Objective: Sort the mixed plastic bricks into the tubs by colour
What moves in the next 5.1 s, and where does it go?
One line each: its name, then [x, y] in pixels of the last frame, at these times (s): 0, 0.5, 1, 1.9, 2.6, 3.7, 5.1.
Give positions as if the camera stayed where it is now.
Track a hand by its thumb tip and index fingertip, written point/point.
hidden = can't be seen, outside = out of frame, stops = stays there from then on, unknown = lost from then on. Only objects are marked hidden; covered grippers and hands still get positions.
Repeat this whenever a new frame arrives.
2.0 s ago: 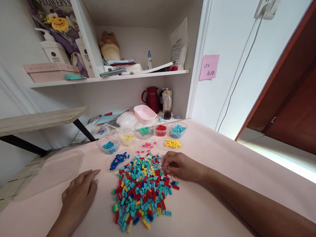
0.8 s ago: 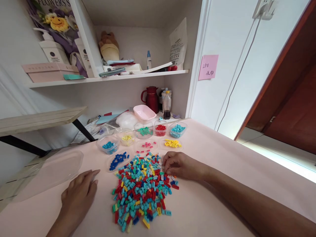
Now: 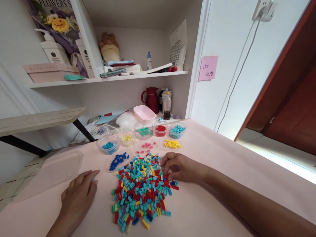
red brick: [166, 177] [166, 175] [168, 155] hidden hidden hidden hidden
turquoise brick: hidden hidden hidden hidden [161, 171] [161, 160] [158, 154]
right hand: [169, 182]/[165, 178] [168, 178]/[166, 176] [169, 155]/[169, 155] [165, 154]/[163, 157] [164, 174]/[160, 172] [163, 159]/[163, 163] [161, 156]/[161, 156]

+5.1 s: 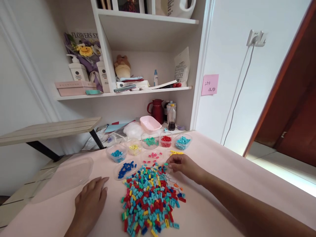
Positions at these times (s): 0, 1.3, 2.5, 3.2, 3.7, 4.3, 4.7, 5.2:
dark blue brick: hidden hidden hidden hidden [174, 186] [149, 166] hidden hidden
right hand: [168, 166]/[168, 167] [181, 187]/[173, 179] [179, 183]/[171, 180] [176, 190]/[169, 188] [174, 182]/[169, 183] [151, 166]/[150, 167] [138, 160]/[135, 159] [173, 162]/[171, 164]

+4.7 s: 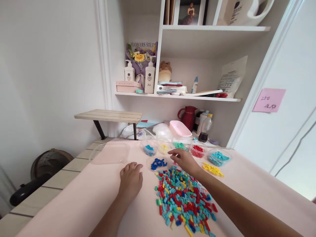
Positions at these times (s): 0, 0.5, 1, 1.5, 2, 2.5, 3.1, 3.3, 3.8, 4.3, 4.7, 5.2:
dark blue brick: hidden hidden [211, 195] [211, 195] [208, 194] [206, 187] [174, 161] hidden hidden hidden hidden hidden
right hand: [172, 157]/[169, 156] [212, 170]/[208, 172] [217, 194]/[212, 193] [217, 199]/[209, 195] [212, 196]/[206, 193] [210, 187]/[206, 189] [176, 162]/[174, 162] [170, 158]/[168, 157] [207, 169]/[203, 172] [214, 181]/[207, 178] [211, 182]/[203, 179] [207, 180]/[198, 173]

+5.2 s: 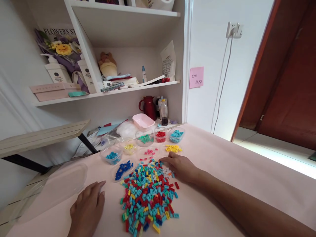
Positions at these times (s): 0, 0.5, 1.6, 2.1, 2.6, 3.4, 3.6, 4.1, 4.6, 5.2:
left hand: [99, 190]/[104, 183] [99, 191]/[104, 183] [99, 191]/[104, 184] [99, 190]/[104, 183] [99, 194]/[105, 185] [99, 200]/[106, 188] stops
right hand: [168, 165]/[161, 162] [170, 164]/[162, 162] [167, 167]/[164, 169] [168, 166]/[167, 169] [168, 164]/[170, 170] [128, 159]/[129, 162] [135, 160]/[135, 163] [156, 179]/[153, 178] [154, 181]/[153, 182] [153, 179]/[151, 183]

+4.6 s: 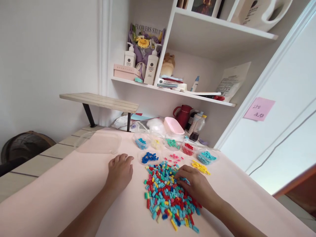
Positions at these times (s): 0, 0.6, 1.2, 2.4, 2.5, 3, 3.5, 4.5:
left hand: [129, 165]/[133, 161] [128, 165]/[133, 160] [129, 161]/[132, 158] [128, 163]/[132, 158] [127, 164]/[132, 159] [127, 164]/[131, 158] [128, 160]/[132, 157] [128, 159]/[131, 156]
right hand: [179, 181]/[175, 181] [178, 179]/[175, 181] [190, 172]/[187, 173] [193, 188]/[189, 188] [180, 175]/[178, 176] [159, 147]/[155, 149] [198, 162]/[193, 164] [190, 171]/[182, 166]

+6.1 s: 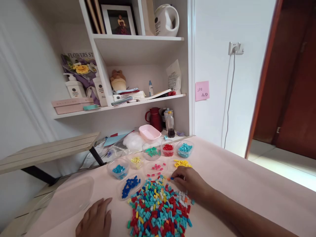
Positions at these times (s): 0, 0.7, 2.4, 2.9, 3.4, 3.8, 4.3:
small blue brick: [172, 179] [149, 178] hidden hidden hidden hidden hidden
left hand: [103, 209]/[109, 200] [105, 219]/[112, 205] unknown
right hand: [176, 179]/[172, 180] [152, 178]/[151, 180] [177, 179]/[170, 180] [197, 201]/[183, 191] [185, 185]/[177, 184] [181, 189]/[175, 188] [180, 194]/[174, 186]

